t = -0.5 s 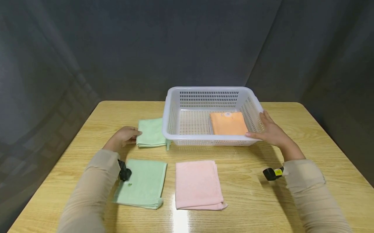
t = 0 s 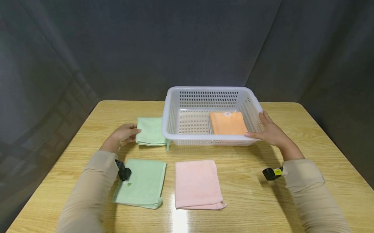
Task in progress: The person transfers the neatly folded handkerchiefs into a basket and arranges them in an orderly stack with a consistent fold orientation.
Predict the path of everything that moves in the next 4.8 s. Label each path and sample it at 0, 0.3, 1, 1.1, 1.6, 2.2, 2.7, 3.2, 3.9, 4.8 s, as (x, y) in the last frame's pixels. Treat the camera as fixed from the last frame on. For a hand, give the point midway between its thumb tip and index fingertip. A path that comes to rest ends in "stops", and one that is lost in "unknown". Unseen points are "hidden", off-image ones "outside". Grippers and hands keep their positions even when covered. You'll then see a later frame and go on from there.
plain green folded handkerchief: (151, 131) (151, 130) (151, 127) (151, 127) (149, 122) (142, 112) (138, 105) (142, 102) (153, 101) (168, 107)
left hand: (140, 128) (137, 124) (142, 119) (142, 119) (141, 114) (131, 105) (127, 99) (130, 96) (143, 94) (160, 99)

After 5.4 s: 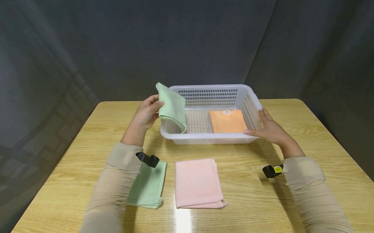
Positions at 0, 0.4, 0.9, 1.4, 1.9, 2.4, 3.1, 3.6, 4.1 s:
plain green folded handkerchief: (172, 107) (174, 108) (177, 110) (181, 112) (187, 112) (191, 113) (197, 115) (200, 116) (198, 119)
left hand: (165, 98) (168, 101) (171, 103) (176, 105) (182, 105) (187, 105) (195, 107) (199, 109) (194, 112)

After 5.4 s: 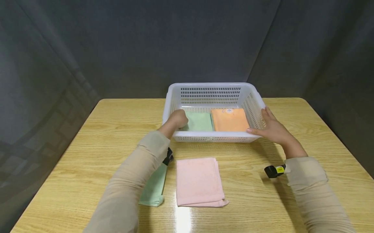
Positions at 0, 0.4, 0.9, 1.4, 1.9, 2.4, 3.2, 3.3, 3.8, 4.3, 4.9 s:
green handkerchief with cartoon face: (153, 186) (153, 186) (153, 186) (153, 186) (153, 186) (153, 186) (153, 186) (153, 186) (153, 186) (153, 186) (142, 181)
left hand: (186, 121) (187, 123) (186, 123) (188, 116) (185, 116) (173, 114) (156, 125) (155, 127) (148, 138) (144, 151) (139, 162)

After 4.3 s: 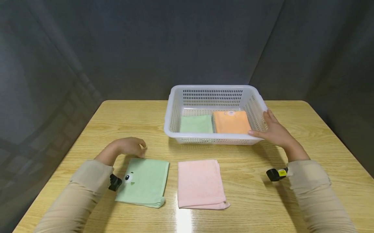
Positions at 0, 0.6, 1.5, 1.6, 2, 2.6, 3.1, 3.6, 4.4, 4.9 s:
green handkerchief with cartoon face: (144, 183) (144, 182) (145, 182) (145, 182) (147, 180) (150, 172) (154, 167) (158, 164) (161, 158) (160, 154)
left hand: (146, 152) (142, 163) (140, 163) (141, 163) (146, 160) (147, 152) (150, 147) (152, 144) (153, 140) (152, 137)

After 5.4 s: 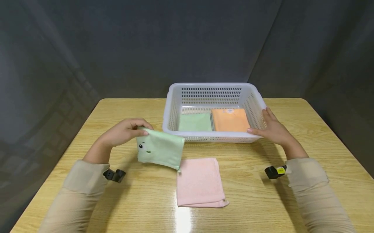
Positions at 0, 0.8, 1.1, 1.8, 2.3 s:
green handkerchief with cartoon face: (160, 149) (169, 144) (173, 139) (182, 125) (184, 118)
left hand: (151, 132) (157, 126) (160, 121) (167, 107) (169, 101)

